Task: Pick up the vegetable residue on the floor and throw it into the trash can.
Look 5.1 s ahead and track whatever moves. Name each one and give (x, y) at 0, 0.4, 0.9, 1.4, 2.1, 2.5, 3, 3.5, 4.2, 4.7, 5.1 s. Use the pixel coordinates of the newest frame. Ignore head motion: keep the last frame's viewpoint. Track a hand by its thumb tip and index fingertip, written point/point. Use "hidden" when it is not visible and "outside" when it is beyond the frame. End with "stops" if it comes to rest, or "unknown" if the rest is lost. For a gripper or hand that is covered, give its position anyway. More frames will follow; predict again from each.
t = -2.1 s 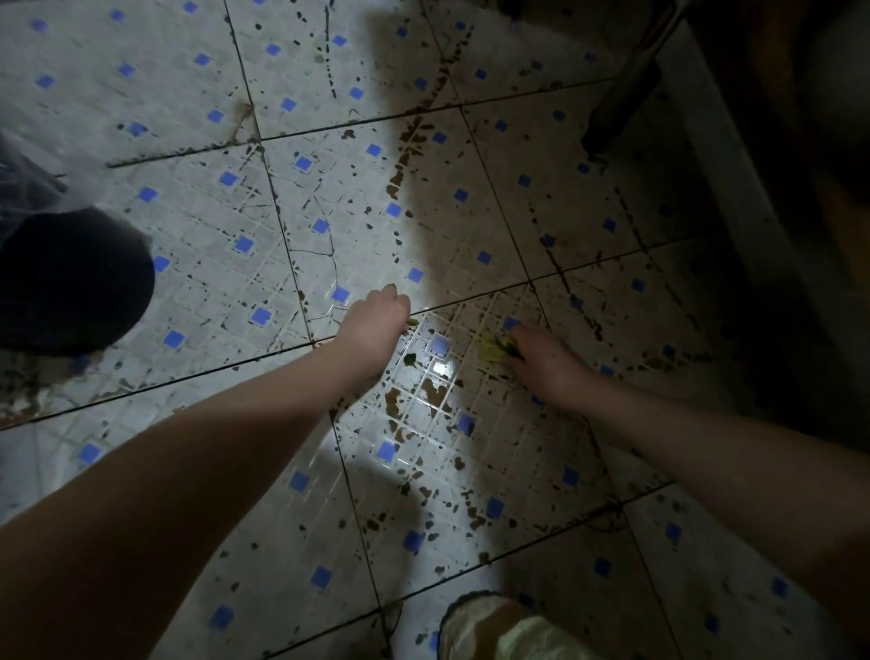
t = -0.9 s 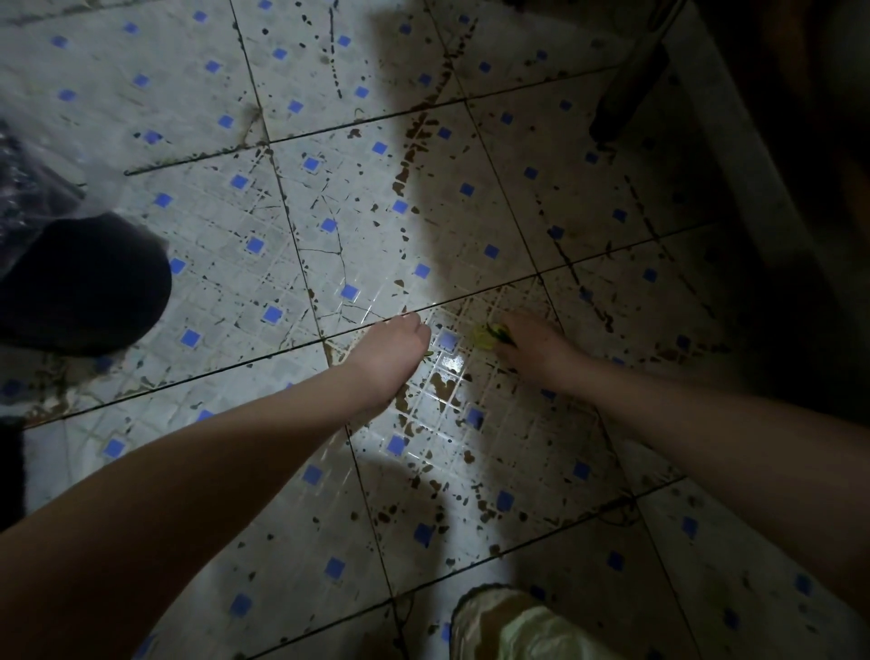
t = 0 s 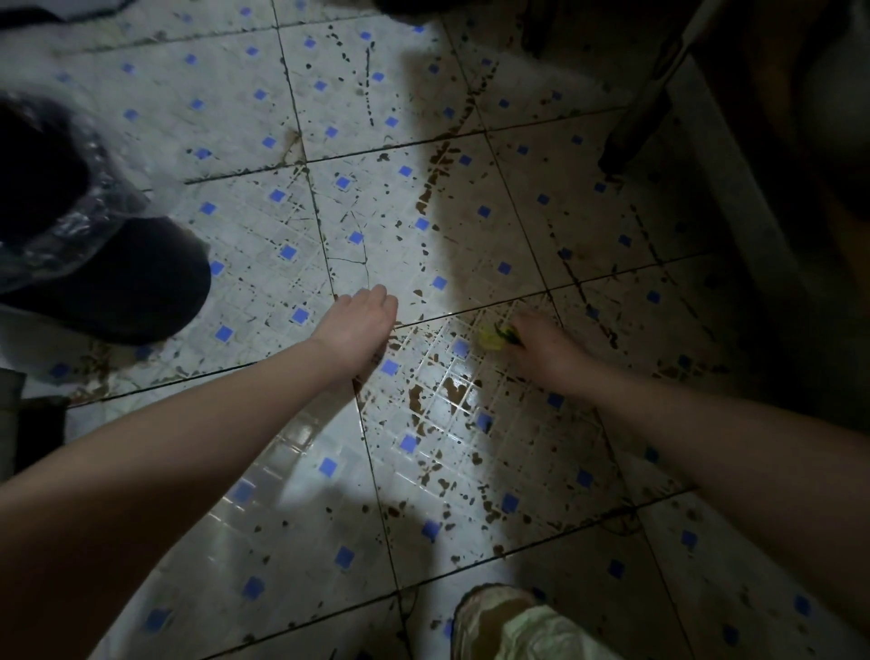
yellow-green leafy vegetable scraps: (499, 335) (465, 304) (365, 212) (201, 220) (15, 165) (16, 174) outside outside hidden hidden (2, 228)
left hand: (357, 324)/(380, 306) (306, 308)/(328, 277) (143, 214)/(164, 149) outside outside outside outside outside outside (83, 244)/(81, 208) (16, 297)/(20, 235)
right hand: (505, 343)/(519, 348) (476, 308)/(480, 313) (378, 217)/(394, 221) (219, 223)/(244, 226) (57, 170)/(59, 167) (49, 180)/(49, 167) (29, 176)/(43, 169) (1, 191)/outside (92, 220)/(23, 173) (249, 262)/(200, 225) (290, 275)/(227, 222)

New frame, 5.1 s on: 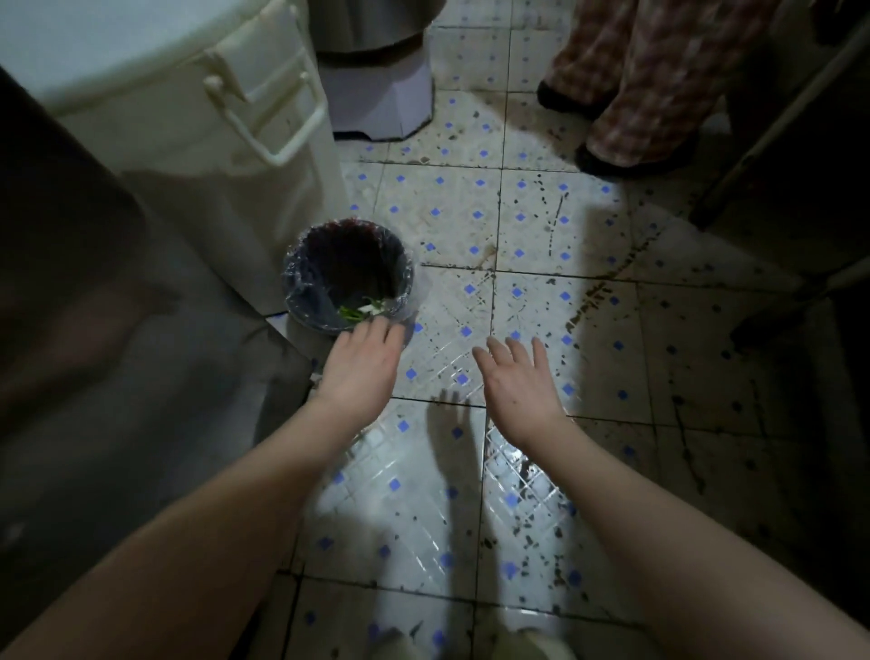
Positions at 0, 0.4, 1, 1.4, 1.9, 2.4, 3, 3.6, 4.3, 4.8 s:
left hand: (384, 359)/(393, 329) (347, 307)/(362, 267) unknown
right hand: (502, 382)/(478, 342) (545, 358)/(497, 281) unknown

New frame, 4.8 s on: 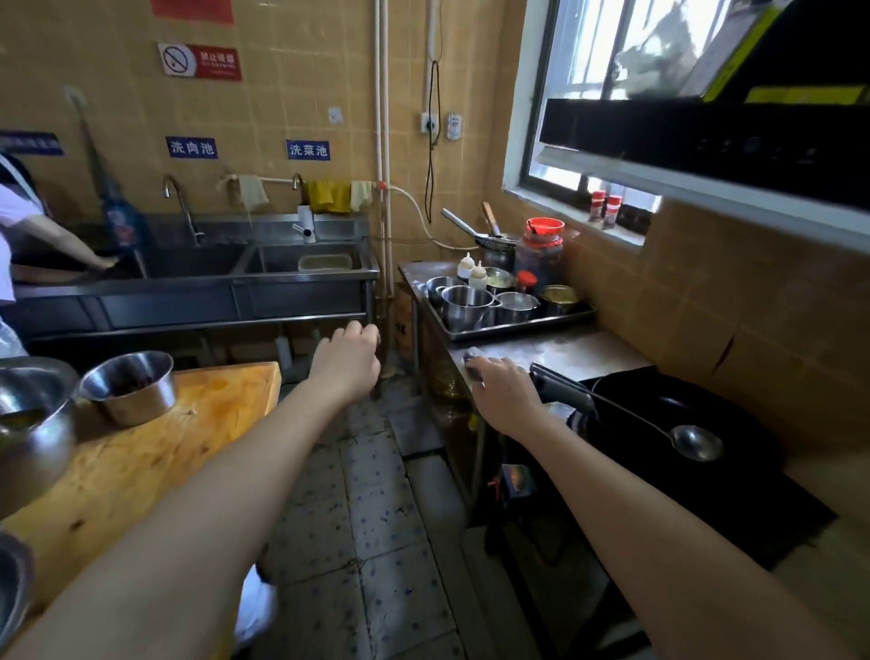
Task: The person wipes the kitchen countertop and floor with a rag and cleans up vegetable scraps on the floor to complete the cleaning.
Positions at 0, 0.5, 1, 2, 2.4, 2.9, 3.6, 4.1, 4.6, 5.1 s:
dark gray cleaning rag: (473, 359) (473, 359) (473, 359) (476, 356) (471, 357) (427, 342) (364, 289) (351, 263) (337, 256) (330, 259)
left hand: (371, 351)/(373, 339) (379, 340)/(381, 334) (400, 329)/(403, 326) (407, 328)/(413, 327) (394, 335)/(398, 335) (361, 315)/(364, 316) (299, 280)/(302, 280) (290, 255)/(291, 255) stops
right hand: (482, 377)/(470, 361) (465, 360)/(459, 348) (461, 353)/(456, 347) (475, 361)/(476, 355) (475, 360)/(472, 357) (436, 340)/(429, 338) (372, 284)/(367, 281) (359, 255)/(354, 254) (344, 248)/(338, 248) (334, 251)/(331, 250)

